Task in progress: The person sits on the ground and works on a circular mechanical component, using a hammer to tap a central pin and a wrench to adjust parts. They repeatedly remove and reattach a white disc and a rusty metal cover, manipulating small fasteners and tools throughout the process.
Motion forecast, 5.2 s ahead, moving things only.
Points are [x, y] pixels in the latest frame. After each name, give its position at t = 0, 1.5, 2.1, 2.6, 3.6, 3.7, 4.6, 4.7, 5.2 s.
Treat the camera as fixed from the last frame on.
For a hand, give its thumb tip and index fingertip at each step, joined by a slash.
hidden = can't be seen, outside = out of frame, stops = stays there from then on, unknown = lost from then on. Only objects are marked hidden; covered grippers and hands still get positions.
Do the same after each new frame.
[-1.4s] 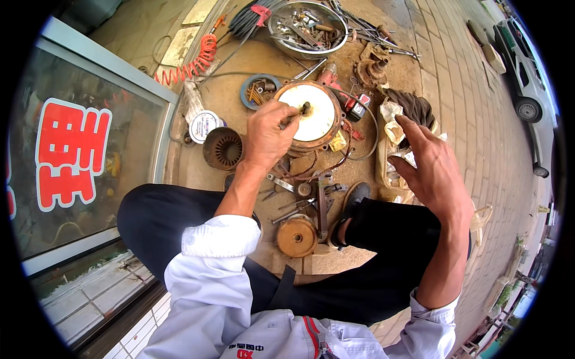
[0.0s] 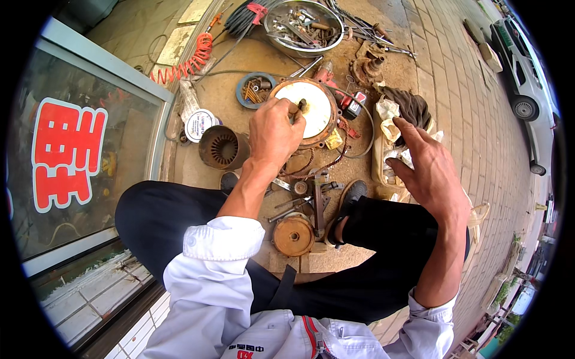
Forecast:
claw hammer with wooden handle: [318, 203] [321, 200] [392, 156] [392, 187] [374, 182] stops
left hand: [297, 115]/[291, 109] [266, 117]/[263, 113] [273, 107]/[270, 102] [287, 114]/[280, 106] [285, 105]/[285, 100] [285, 106]/[286, 102] [288, 107]/[292, 104] [287, 107]/[290, 102] [303, 112]/[305, 98]
right hand: [397, 164]/[400, 121] [308, 202]/[319, 197] [381, 170]/[393, 174] [375, 184]/[377, 193] [359, 188]/[363, 196] [358, 189]/[363, 196] [353, 187]/[356, 193] [352, 187]/[356, 195] [354, 191]/[358, 197]

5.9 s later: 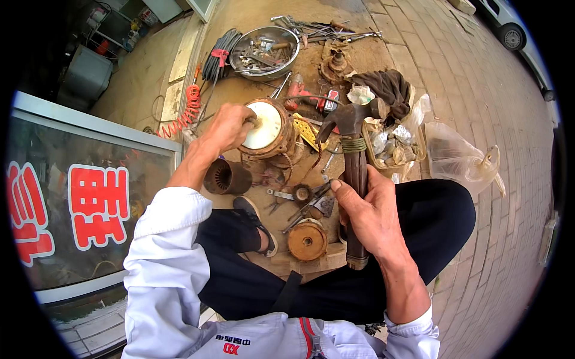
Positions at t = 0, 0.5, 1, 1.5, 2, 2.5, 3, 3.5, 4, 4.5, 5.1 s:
claw hammer with wooden handle: [355, 166] [370, 164] [363, 164] [342, 164] [336, 162] [340, 162] [345, 162] [346, 162] [346, 161] [346, 161] [348, 156]
left hand: [249, 123]/[253, 115] [251, 126]/[248, 122] [239, 129]/[241, 130] [243, 139]/[249, 133] [249, 144]/[252, 134] [255, 139]/[257, 136] [257, 135]/[257, 130] [257, 136]/[247, 122] [258, 134]/[246, 123] [258, 133]/[247, 122] [257, 132]/[252, 127]
right hand: [334, 183]/[341, 190] [347, 180]/[354, 188] [342, 176]/[350, 182] [326, 172]/[336, 179] [319, 172]/[329, 178] unknown

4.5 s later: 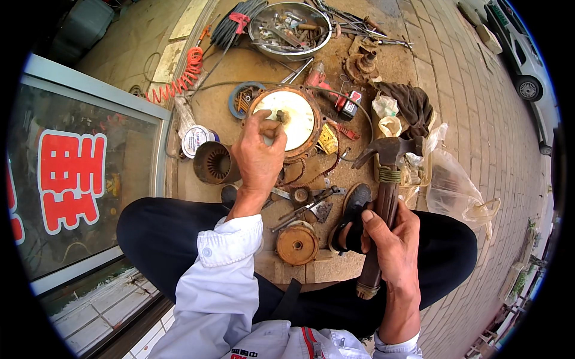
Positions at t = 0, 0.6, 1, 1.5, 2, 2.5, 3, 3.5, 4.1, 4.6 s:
claw hammer with wooden handle: [387, 196] [385, 186] [353, 181] [337, 157] [326, 141] [348, 159] [324, 152] [328, 161] [342, 154] [320, 134]
left hand: [277, 128]/[267, 112] [276, 125]/[271, 118] [282, 127]/[278, 120] [274, 118]/[274, 111] [271, 117]/[272, 109] [276, 119]/[277, 110] [263, 115]/[268, 109] stops
right hand: [365, 209]/[371, 216] [367, 207]/[377, 208] [347, 205]/[362, 195] [336, 172]/[348, 168] [328, 156]/[341, 155] [343, 178]/[357, 177] [337, 153]/[320, 130] [324, 181]/[338, 177] [338, 170]/[355, 168] [318, 151]/[337, 150]

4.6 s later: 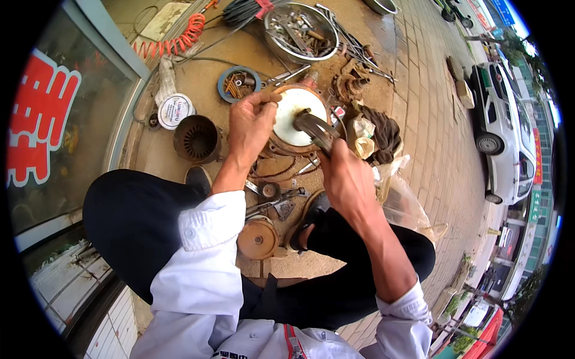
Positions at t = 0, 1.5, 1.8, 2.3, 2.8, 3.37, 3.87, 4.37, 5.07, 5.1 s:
claw hammer with wooden handle: [325, 142] [410, 186] [408, 172] [406, 167] [405, 166] [405, 168] [404, 169] [489, 149] [456, 137] [464, 142]
black-handled screwdriver: [279, 198] [290, 198] [311, 209] [304, 118] [324, 94] [335, 99] [341, 102] [342, 105] [350, 107] [353, 107]
left hand: [275, 105]/[281, 102] [280, 203]/[283, 197] [301, 216]/[306, 210] [296, 113]/[297, 84] [333, 90]/[320, 82] [341, 99]/[329, 83] [342, 109]/[338, 92] [348, 113]/[346, 101] [347, 116]/[349, 108] [347, 117]/[350, 109]
right hand: [320, 156]/[336, 159] [412, 195]/[421, 197] [409, 182]/[416, 182] [404, 178]/[414, 177] [405, 179]/[413, 176] [405, 181]/[413, 178] [404, 181]/[413, 179] [476, 169]/[464, 163] [449, 156]/[453, 168] [455, 158]/[458, 172]

